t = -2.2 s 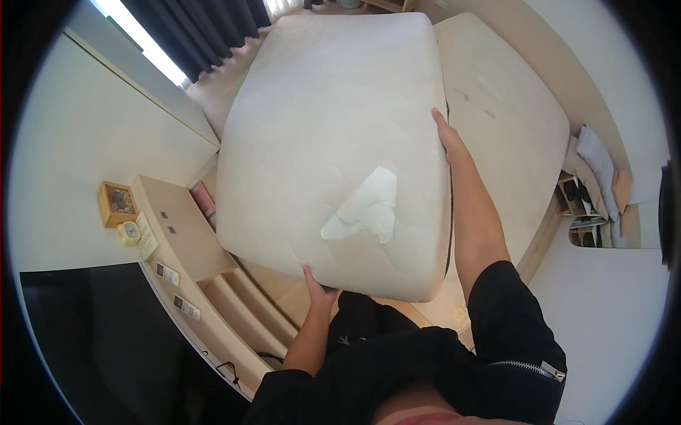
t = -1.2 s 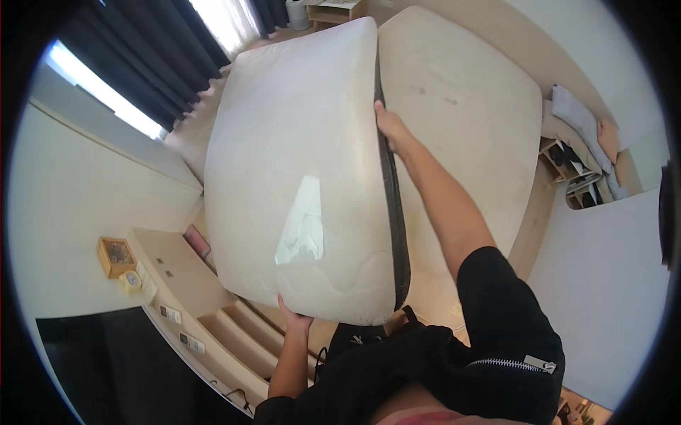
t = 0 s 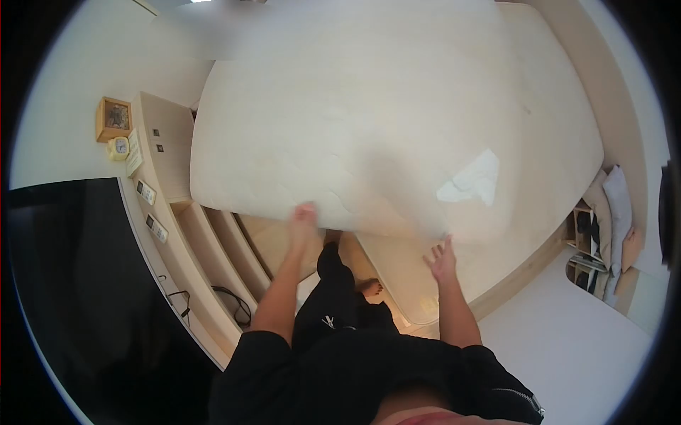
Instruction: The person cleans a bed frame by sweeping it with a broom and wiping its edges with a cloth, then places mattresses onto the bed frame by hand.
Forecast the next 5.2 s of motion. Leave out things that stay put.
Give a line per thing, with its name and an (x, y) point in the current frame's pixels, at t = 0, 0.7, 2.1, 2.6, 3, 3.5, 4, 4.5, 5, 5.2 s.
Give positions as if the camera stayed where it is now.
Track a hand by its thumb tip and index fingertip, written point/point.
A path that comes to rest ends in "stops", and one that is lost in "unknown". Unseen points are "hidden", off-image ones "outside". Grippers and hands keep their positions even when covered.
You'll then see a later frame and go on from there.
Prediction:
cream mattress topper with green foam: (351, 90) (302, 114) (439, 107) (437, 106) (394, 55) (353, 35) (371, 27) (425, 60) (450, 93) (470, 113)
left hand: (310, 209)/(313, 210) (199, 171)/(193, 177) (309, 239)/(310, 240) (422, 251)/(416, 258) (283, 111)/(288, 115) (249, 67)/(254, 73) (258, 58)/(259, 71) (284, 77)/(297, 87) (297, 71)/(310, 75) (318, 79)/(336, 84)
right hand: (448, 236)/(443, 239) (373, 213)/(367, 219) (441, 295)/(438, 290) (391, 287)/(394, 279) (338, 198)/(335, 199) (317, 101)/(314, 107) (318, 96)/(312, 101) (469, 199)/(479, 215) (493, 228)/(480, 240) (535, 251)/(525, 261)

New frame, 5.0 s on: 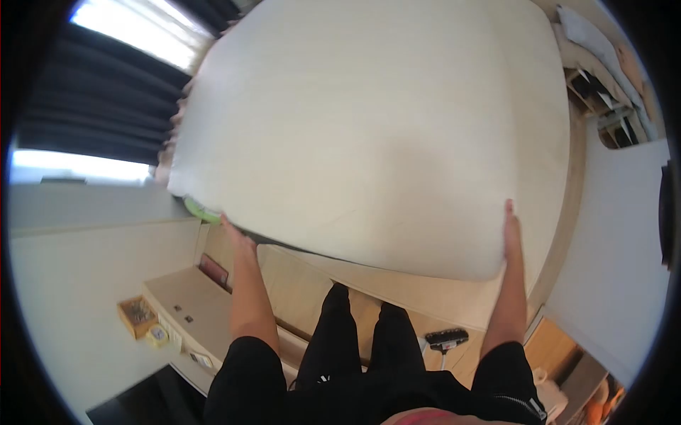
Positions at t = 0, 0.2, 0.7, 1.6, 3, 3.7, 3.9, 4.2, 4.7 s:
cream mattress topper with green foam: (351, 117) (383, 122) (403, 144) (244, 150) (399, 168) (426, 176) (456, 177) (483, 194) (496, 171)
left hand: (220, 213)/(237, 202) (233, 216)/(255, 201) (285, 295)/(318, 273) (196, 207)/(197, 220) (255, 309)/(273, 293) (292, 303)/(305, 288) (298, 314)/(307, 297) (343, 340)/(345, 321) (382, 350)/(379, 333)
right hand: (511, 201)/(508, 216) (569, 193)/(566, 205) (598, 286)/(596, 282) (364, 269)/(359, 265) (519, 271)/(518, 258) (455, 355)/(458, 351) (486, 347)/(486, 341) (518, 306)/(514, 305) (557, 219)/(545, 221)

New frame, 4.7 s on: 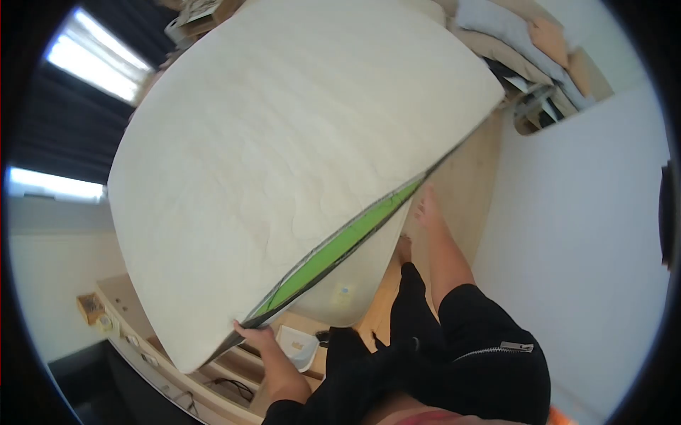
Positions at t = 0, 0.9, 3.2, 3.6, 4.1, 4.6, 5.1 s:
cream mattress topper with green foam: (287, 138) (303, 146) outside outside outside (220, 130) (235, 144)
left hand: (233, 322)/(239, 310) (260, 410)/(257, 386) unknown
right hand: (431, 183)/(426, 191) (513, 111)/(493, 104) unknown

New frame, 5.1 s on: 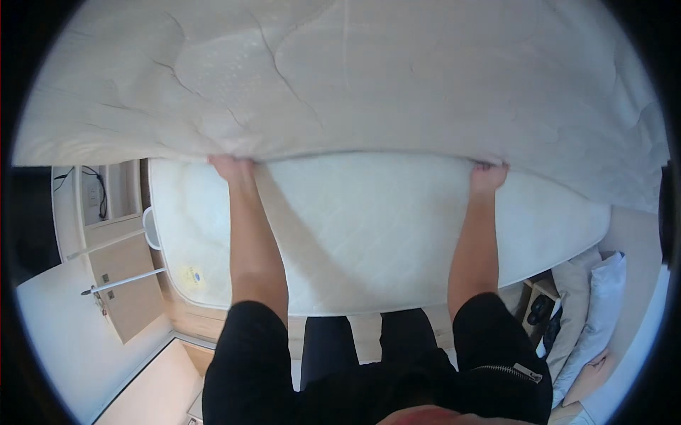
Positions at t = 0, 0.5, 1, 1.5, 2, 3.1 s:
cream mattress topper with green foam: (346, 69) (408, 111) (446, 141) (493, 167) (515, 183) (535, 201)
left hand: (206, 153)/(218, 137) (257, 368)/(274, 356) (266, 340)/(280, 339) (300, 345)/(319, 329) (307, 354)/(309, 330) (516, 266)/(522, 228)
right hand: (509, 161)/(499, 149) (537, 318)/(532, 318) (517, 308)/(498, 311) (530, 302)/(514, 302) (541, 298)/(530, 290) (543, 275)/(563, 247)

